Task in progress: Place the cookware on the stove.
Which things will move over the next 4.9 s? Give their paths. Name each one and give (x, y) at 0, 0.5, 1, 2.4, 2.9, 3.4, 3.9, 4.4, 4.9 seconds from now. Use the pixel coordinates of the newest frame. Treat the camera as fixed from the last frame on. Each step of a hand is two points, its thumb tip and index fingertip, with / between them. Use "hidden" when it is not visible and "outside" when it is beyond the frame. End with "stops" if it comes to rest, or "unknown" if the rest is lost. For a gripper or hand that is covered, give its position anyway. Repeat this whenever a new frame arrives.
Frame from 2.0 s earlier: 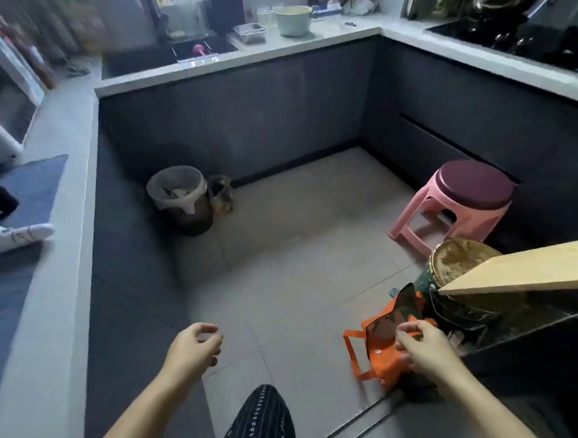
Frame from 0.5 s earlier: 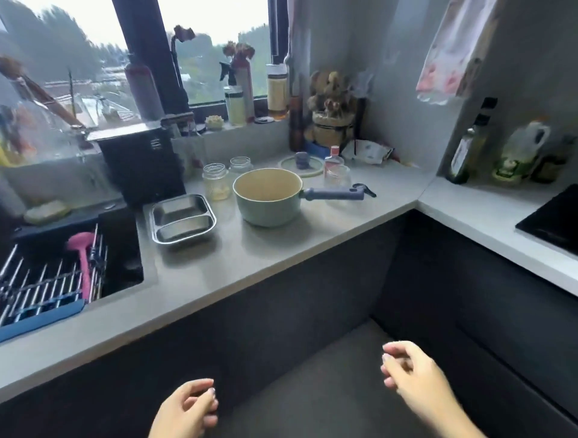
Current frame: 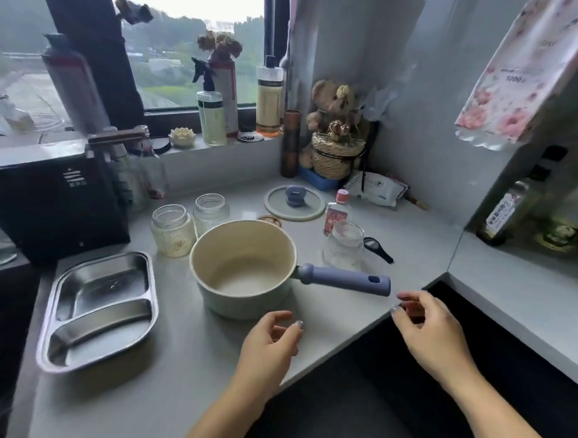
pale green saucepan with purple handle: (245, 268) (245, 268) (245, 268) (288, 259) outside outside hidden hidden hidden
glass pot lid with purple knob: (294, 201) (294, 201) (294, 201) (303, 224) outside outside hidden outside outside
left hand: (298, 321)/(299, 314) (330, 279)/(315, 289) (332, 261)/(310, 285) (330, 337)/(318, 345) outside outside outside outside unknown
right hand: (391, 307)/(392, 295) (379, 251)/(368, 239) (328, 173)/(324, 169) (293, 196)/(303, 195) outside outside unknown

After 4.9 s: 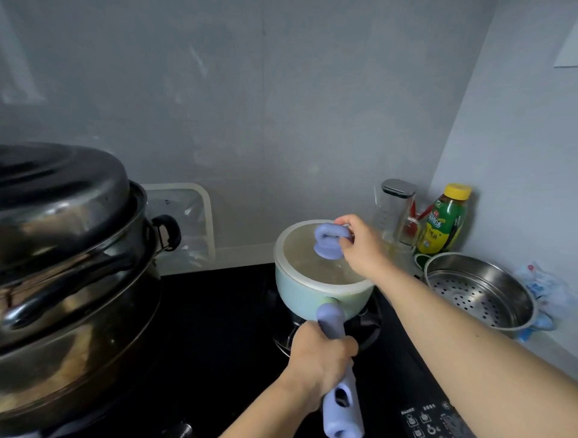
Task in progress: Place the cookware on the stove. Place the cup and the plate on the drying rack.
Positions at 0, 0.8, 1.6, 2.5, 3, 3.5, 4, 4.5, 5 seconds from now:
left hand: (351, 350)/(342, 351) (346, 338)/(336, 336) unknown

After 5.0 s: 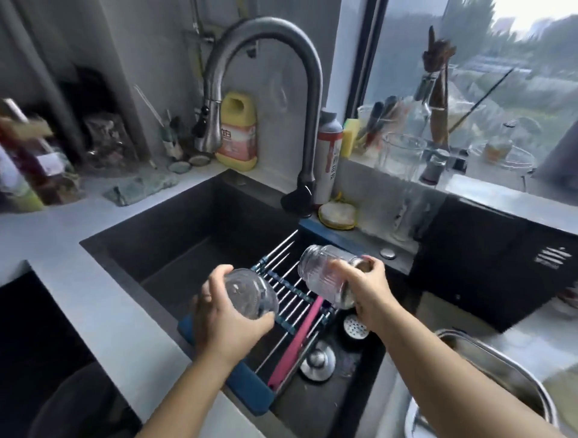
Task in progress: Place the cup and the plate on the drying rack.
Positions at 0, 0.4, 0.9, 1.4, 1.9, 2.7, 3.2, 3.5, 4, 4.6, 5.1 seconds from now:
large ribbed glass jar: (247, 295) (268, 271) (280, 268) (282, 268) (282, 268) (282, 268) (282, 268) (282, 268) (282, 268) (282, 268) hidden
clear ribbed glass jar: (330, 274) (305, 245) (302, 244) (305, 247) (305, 247) (305, 247) (305, 247) (305, 247) (305, 247) (305, 247) hidden
yellowish ribbed glass jar: outside outside outside outside outside (427, 321) (268, 310) (249, 302) (244, 294) hidden hidden
divided steel plate: (488, 384) (488, 384) (488, 384) (488, 384) (488, 384) (274, 333) (159, 302) (159, 292) (163, 297) (213, 268) (302, 251)
left hand: (271, 314)/(232, 267) (284, 286)/(260, 244) (295, 287)/(278, 252) (386, 328)/(362, 284) outside/(483, 356) (227, 341)/(225, 348) (114, 322)/(104, 323) (116, 322)/(107, 316) (122, 325)/(113, 321) (176, 283)/(168, 284) (264, 274)/(251, 253)
right hand: (327, 261)/(349, 258) (292, 250)/(313, 219) (293, 259)/(301, 234) (408, 302)/(410, 287) outside (399, 356)/(432, 303) (261, 329)/(278, 269) (241, 318)/(253, 266) (231, 309)/(243, 269) (274, 265)/(258, 282) (326, 282)/(324, 277)

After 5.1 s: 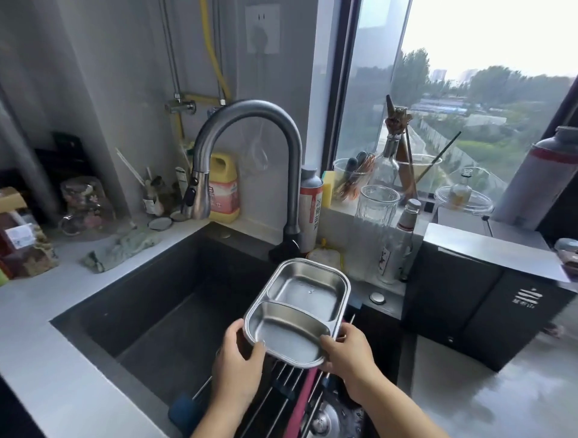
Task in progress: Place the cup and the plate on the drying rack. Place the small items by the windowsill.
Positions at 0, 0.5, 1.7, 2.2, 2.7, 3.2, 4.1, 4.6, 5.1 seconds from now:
divided steel plate: (298, 312) (297, 308) (297, 289) stops
round gold jar lid: outside outside outside outside outside outside (470, 210) (476, 211) (471, 211)
black bottle opener: hidden hidden hidden hidden hidden outside (540, 215) (504, 228) (503, 228)
left hand: (260, 340)/(245, 317) (263, 346)/(248, 318) outside outside outside outside (490, 227)/(473, 202) (491, 227)/(472, 200) outside
right hand: (324, 341)/(321, 334) (310, 333)/(314, 329) outside unknown

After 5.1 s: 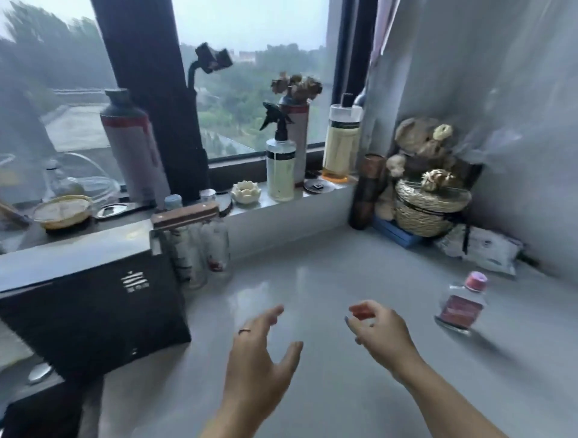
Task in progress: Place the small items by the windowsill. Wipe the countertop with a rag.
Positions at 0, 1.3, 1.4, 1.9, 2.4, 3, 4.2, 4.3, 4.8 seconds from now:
small bottle with pink cap and red label: (462, 304) (262, 250) (255, 245) (249, 242) stops
left hand: (301, 341)/(290, 302) (265, 332)/(241, 312) (259, 331)/(235, 311) (264, 342)/(243, 317) outside unknown
right hand: (346, 317)/(346, 311) (269, 260)/(265, 250) (262, 254)/(258, 246) (262, 264)/(267, 245) (319, 404)/(311, 396) unknown

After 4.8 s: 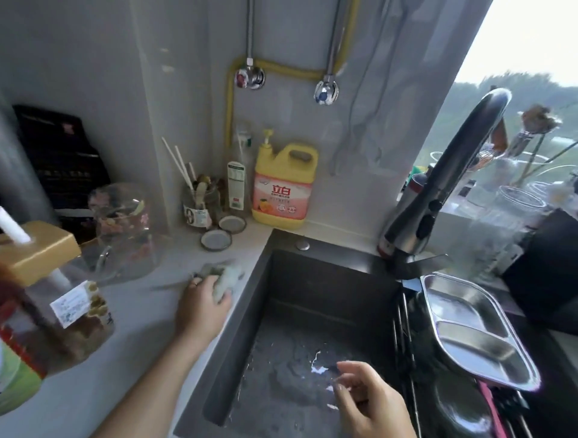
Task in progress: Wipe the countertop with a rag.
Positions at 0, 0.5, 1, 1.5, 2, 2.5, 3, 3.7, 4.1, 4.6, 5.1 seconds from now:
gray-green rag: (221, 279) outside hidden hidden outside outside outside outside outside outside outside
left hand: (225, 289)/(219, 282) outside outside outside outside outside outside outside outside outside outside
right hand: (331, 391)/(328, 382) outside unknown

